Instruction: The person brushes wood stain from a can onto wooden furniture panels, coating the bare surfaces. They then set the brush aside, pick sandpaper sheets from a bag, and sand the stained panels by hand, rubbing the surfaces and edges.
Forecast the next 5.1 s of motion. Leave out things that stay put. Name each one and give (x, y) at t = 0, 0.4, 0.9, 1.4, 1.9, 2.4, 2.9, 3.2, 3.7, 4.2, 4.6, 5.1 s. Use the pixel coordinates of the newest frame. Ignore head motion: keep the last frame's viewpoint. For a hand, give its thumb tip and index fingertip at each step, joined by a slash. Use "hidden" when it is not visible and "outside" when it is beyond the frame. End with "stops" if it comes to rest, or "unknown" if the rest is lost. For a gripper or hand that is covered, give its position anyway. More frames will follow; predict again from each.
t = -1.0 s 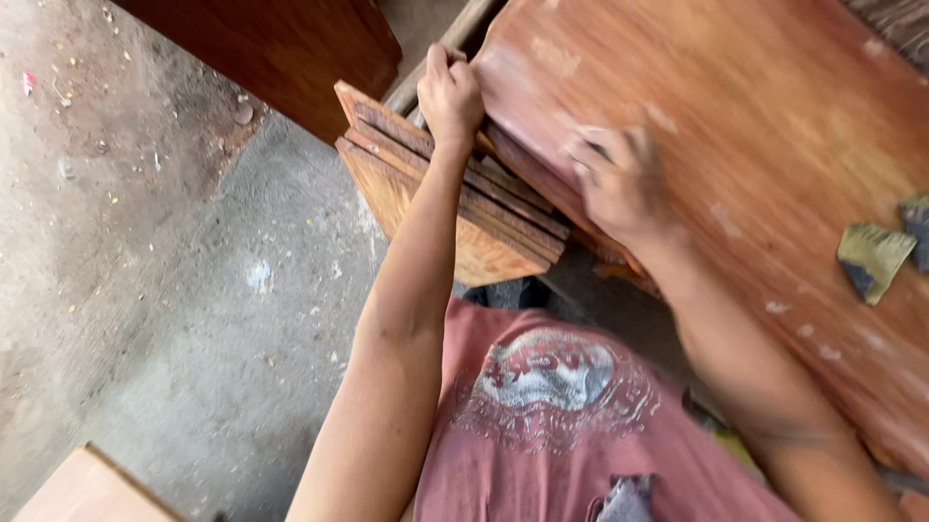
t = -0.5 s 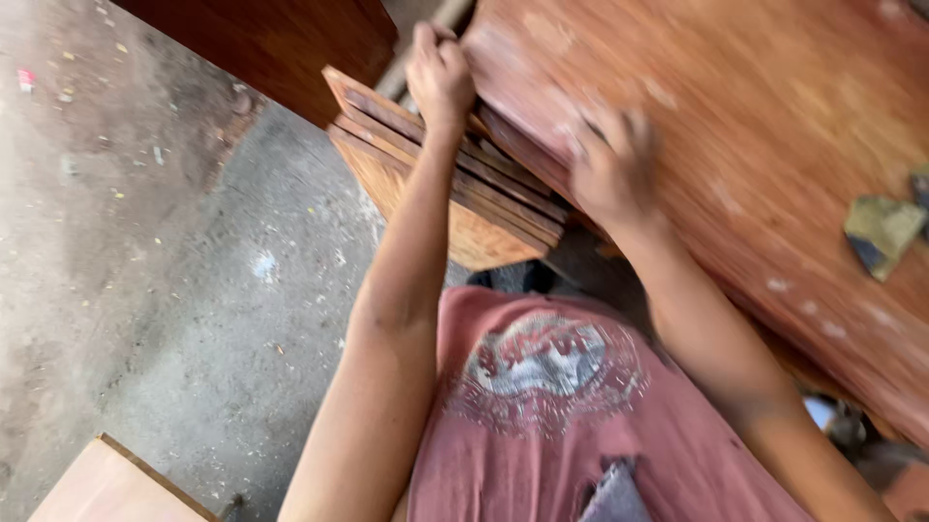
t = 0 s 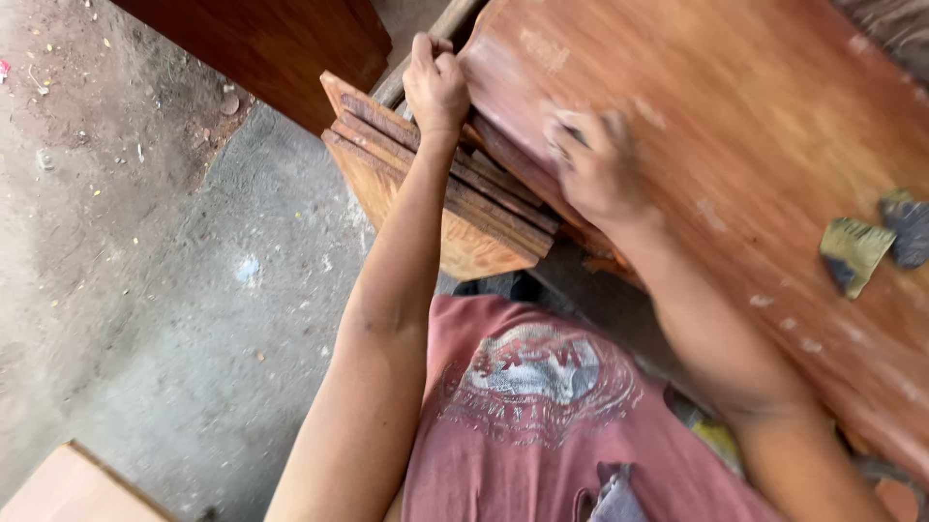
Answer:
small folded piece of sandpaper: (572, 135) (615, 166) (566, 120) (599, 154) (651, 220) (599, 129) (597, 158) (546, 113) (628, 170) (606, 154) (590, 129) (592, 129)
left hand: (436, 47)/(445, 40) (438, 50)/(449, 49) (439, 45)/(443, 40) (436, 50)/(449, 52) (435, 46)/(445, 50) (452, 17)/(443, 35) (454, 14)/(453, 68) (456, 12)/(452, 73) (448, 13)/(450, 70) (447, 11)/(450, 61) (454, 2)/(447, 60) (451, 0)/(446, 57)
right hand: (553, 153)/(548, 137) (577, 168)/(577, 157) (565, 152)/(562, 144) (587, 168)/(577, 154) (637, 236)/(628, 220) (594, 167)/(594, 158) (576, 164)/(574, 153) (548, 140)/(546, 130) (605, 162)/(603, 152) (595, 164)/(592, 153) (588, 150)/(585, 136) (590, 159)/(589, 145)

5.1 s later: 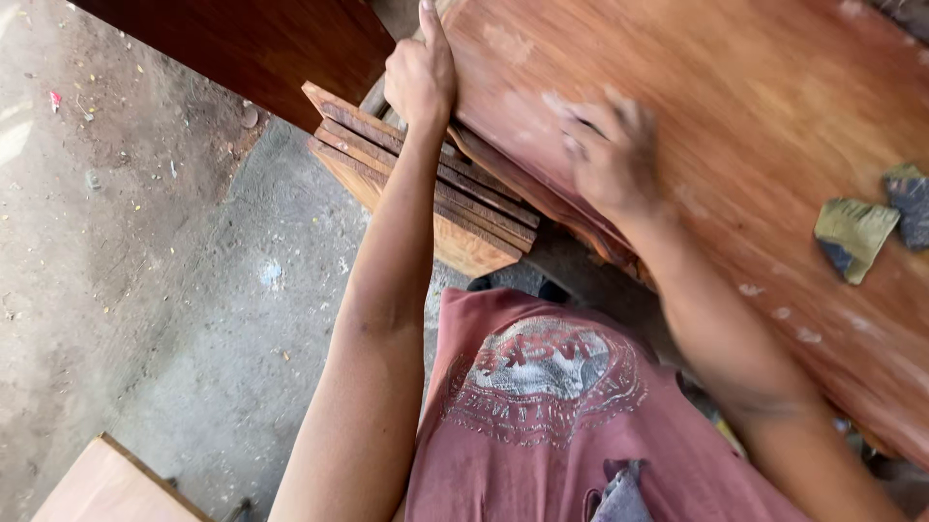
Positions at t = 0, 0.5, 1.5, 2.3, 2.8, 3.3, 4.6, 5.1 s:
small folded piece of sandpaper: (575, 120) (649, 175) (572, 110) (611, 153) (630, 148) (537, 89) (614, 130) (610, 120)
left hand: (425, 0)/(430, 57) (423, 1)/(441, 71) (425, 4)/(431, 60) (439, 30)/(434, 57) (424, 22)/(440, 86) outside/(430, 44) (428, 2)/(433, 58) (420, 12)/(435, 65)
right hand: (575, 152)/(572, 137) (615, 176)/(609, 162) (567, 136)/(565, 124) (596, 161)/(592, 150) (605, 150)/(605, 142) (534, 120)/(535, 110) (596, 145)/(595, 138) (606, 121)/(600, 116)

